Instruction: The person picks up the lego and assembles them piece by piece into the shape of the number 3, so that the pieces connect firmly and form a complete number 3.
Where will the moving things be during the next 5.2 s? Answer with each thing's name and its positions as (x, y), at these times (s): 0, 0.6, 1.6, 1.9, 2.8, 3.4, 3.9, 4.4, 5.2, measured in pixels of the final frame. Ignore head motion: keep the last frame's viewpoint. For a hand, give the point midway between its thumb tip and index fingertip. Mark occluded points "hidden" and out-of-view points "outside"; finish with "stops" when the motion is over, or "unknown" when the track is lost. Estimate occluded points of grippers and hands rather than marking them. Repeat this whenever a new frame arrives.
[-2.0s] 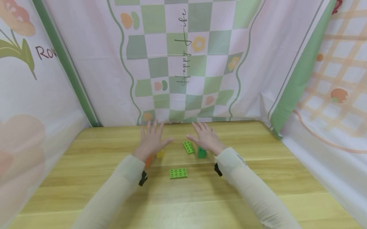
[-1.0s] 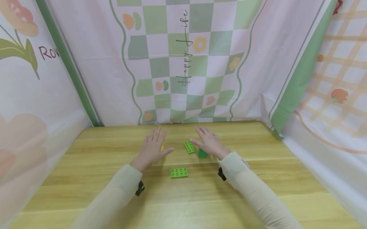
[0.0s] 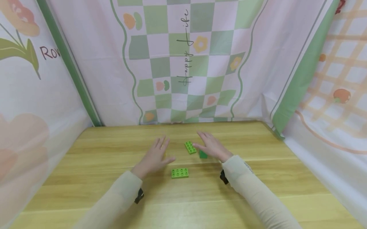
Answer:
left hand: (180, 147) (181, 152) (182, 159) (183, 160) (183, 166) (182, 169) (182, 171) stops
right hand: (203, 137) (205, 141) (206, 145) (207, 146) (208, 147) (208, 148) stops

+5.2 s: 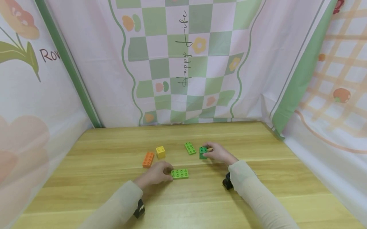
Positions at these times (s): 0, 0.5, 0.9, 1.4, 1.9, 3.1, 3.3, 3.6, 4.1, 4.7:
dark green square lego brick: (203, 153) (203, 153) (204, 153) (203, 153) (201, 152) (197, 153) (196, 153) (194, 154) (193, 156) (190, 158)
right hand: (210, 150) (211, 150) (211, 150) (211, 149) (209, 149) (204, 150) (203, 151) (202, 151) (200, 153) (197, 156)

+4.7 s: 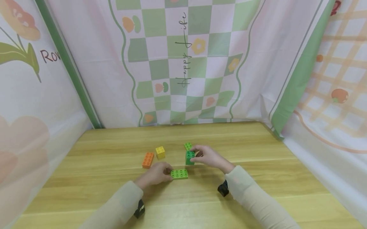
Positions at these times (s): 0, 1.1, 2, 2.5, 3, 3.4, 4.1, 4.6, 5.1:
dark green square lego brick: (190, 158) (185, 165) (184, 169) stops
right hand: (197, 156) (192, 164) (190, 166) stops

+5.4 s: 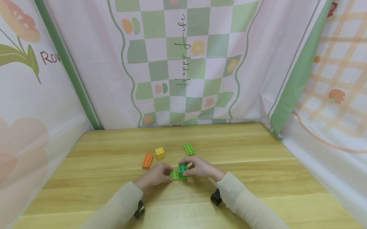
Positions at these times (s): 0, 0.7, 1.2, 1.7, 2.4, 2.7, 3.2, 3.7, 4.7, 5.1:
right hand: (188, 169) (190, 160) (192, 154) (194, 149) stops

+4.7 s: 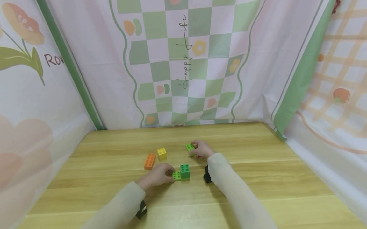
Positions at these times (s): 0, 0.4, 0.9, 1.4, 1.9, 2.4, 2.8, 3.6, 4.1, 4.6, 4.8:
lime green flat lego plate: (190, 149) (190, 149) (190, 148) (189, 145) (187, 144) (186, 145) (185, 146) (184, 151) (182, 155) (181, 160) (181, 162)
right hand: (198, 148) (199, 148) (200, 148) (200, 146) (198, 145) (197, 146) (195, 147) (194, 153) (193, 157) (191, 161) (191, 163)

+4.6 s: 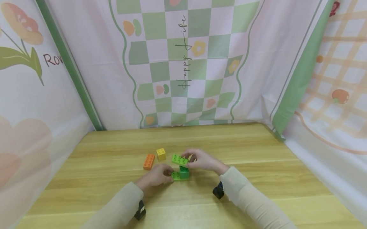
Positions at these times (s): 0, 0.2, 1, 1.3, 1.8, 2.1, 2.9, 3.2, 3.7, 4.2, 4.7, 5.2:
lime green flat lego plate: (181, 160) (180, 162) (180, 167) stops
left hand: (182, 176) (182, 177) (181, 177) (181, 178) (181, 178) (181, 178) (181, 178) (181, 178) (181, 177) (181, 177) (181, 176) (178, 168)
right hand: (190, 161) (190, 163) (190, 166) (190, 167) (189, 168) (189, 168) (189, 167) (189, 167) (190, 168) stops

